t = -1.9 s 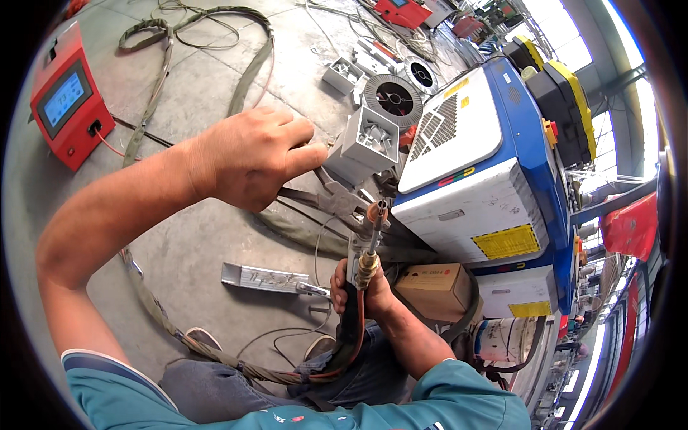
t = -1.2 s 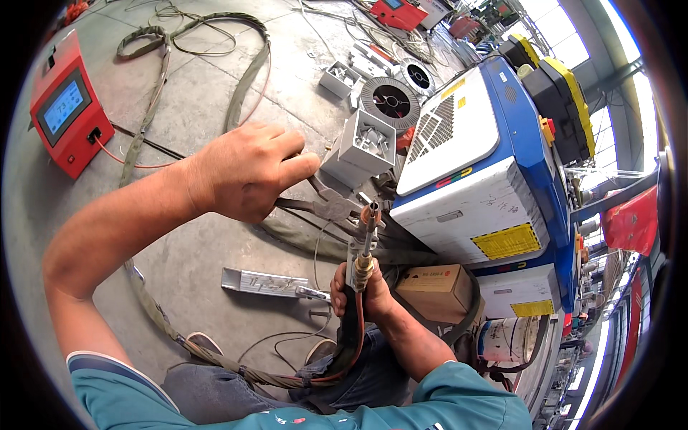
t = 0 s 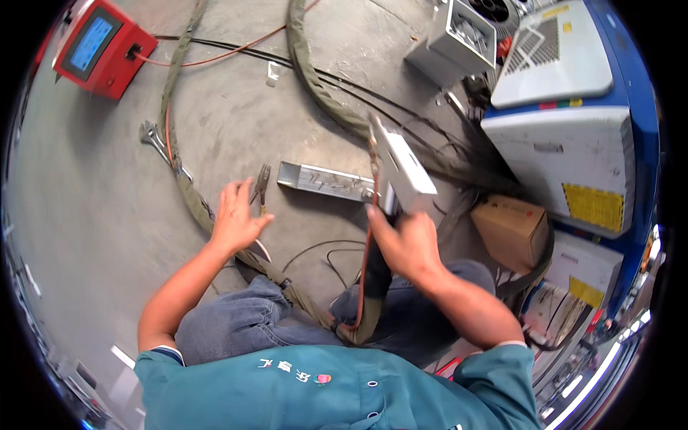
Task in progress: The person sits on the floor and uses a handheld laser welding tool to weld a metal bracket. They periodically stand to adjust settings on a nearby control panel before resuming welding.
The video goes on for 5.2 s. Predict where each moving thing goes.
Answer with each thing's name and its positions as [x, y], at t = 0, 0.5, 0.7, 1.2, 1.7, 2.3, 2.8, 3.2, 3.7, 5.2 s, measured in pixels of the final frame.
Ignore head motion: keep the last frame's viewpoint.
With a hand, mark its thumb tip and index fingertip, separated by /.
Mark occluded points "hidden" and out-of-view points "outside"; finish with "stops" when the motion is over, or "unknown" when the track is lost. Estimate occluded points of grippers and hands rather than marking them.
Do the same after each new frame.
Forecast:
silver handheld laser welding gun: [400, 177] [283, 88] [224, 57] [257, 209] [260, 198] [254, 227] [252, 249] [254, 247] stops
left hand: [266, 216]/[249, 177] [242, 211]/[249, 120] [178, 171]/[192, 97] [240, 271]/[228, 228] [252, 259]/[239, 225] [238, 285]/[230, 261] [229, 300]/[226, 258] stops
right hand: [370, 214]/[390, 202] [255, 246]/[283, 167] [276, 354]/[246, 327] [319, 355]/[283, 322] [319, 323]/[299, 299] [317, 322]/[295, 296] [317, 331]/[293, 303] stops

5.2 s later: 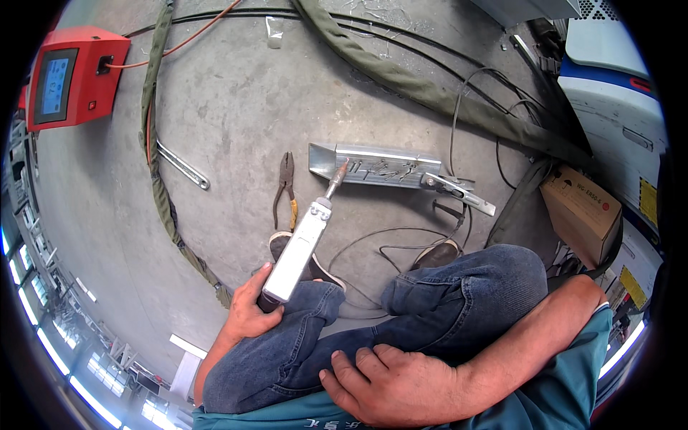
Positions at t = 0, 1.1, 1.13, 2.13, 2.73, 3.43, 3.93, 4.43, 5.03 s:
silver handheld laser welding gun: [298, 248] [315, 250] [313, 252] [322, 248] [317, 244] hidden hidden hidden hidden
left hand: [278, 312]/[268, 266] [282, 304]/[273, 259] [282, 303]/[272, 260] [280, 303]/[281, 259] [272, 301]/[271, 256] unknown
right hand: [362, 396]/[341, 372] [350, 223]/[365, 204] [348, 221]/[363, 204] [373, 315]/[378, 295] [374, 327]/[378, 315] [572, 405]/[575, 374] unknown

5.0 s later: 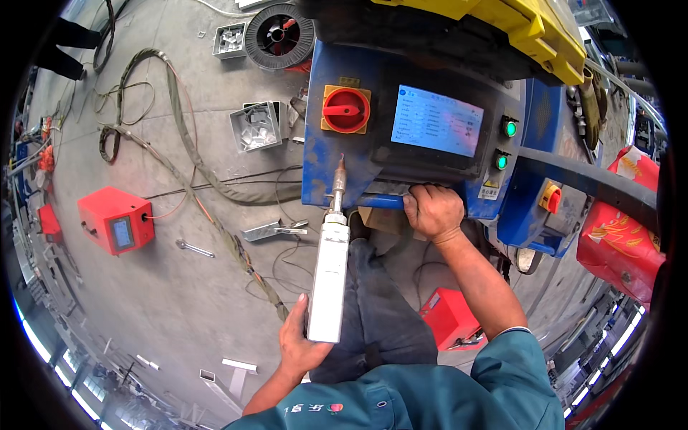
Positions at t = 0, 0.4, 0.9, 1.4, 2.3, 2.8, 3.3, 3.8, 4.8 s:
silver handheld laser welding gun: [330, 276] [323, 277] [311, 292] [320, 295] [326, 285] [325, 287] stops
left hand: [329, 330]/[314, 315] [325, 335]/[299, 298] [316, 340]/[293, 307] [326, 338]/[302, 307] [329, 329]/[306, 299] [327, 328]/[306, 296] stops
right hand: [403, 195]/[417, 197] [404, 197]/[416, 198] [401, 196]/[413, 199] [442, 163]/[458, 143] [447, 150]/[462, 127] [442, 142]/[453, 117] [459, 163]/[473, 141] [451, 161]/[462, 139] [456, 160]/[463, 139]

